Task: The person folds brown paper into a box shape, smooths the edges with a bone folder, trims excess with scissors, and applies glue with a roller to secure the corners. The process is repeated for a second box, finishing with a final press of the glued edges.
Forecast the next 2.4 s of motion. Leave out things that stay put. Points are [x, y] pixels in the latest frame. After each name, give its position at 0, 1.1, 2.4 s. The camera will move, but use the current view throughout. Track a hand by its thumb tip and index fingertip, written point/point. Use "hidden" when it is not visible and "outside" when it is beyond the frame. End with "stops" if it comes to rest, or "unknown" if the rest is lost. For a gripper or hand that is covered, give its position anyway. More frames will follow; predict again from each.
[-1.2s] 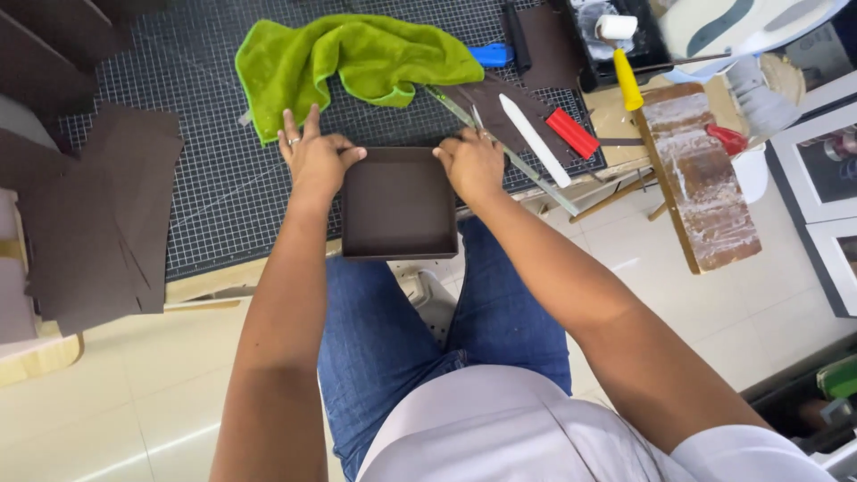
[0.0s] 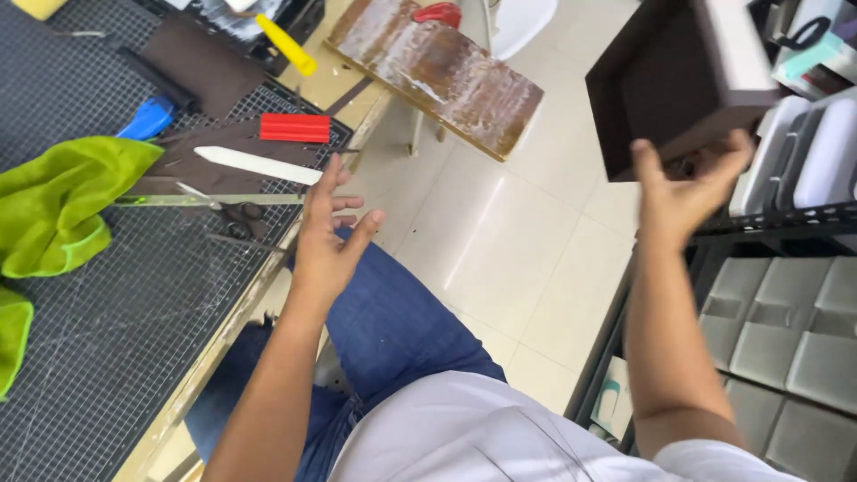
brown paper-covered box: [678, 83] [502, 118] [499, 134]
red rectangular plastic scraper: [295, 127] [295, 127] [507, 68]
left hand: [375, 218]/[332, 161] [521, 163]/[526, 146] [538, 171]/[539, 150]
right hand: [636, 148]/[712, 133] [520, 172]/[550, 146] [520, 51]/[507, 60]

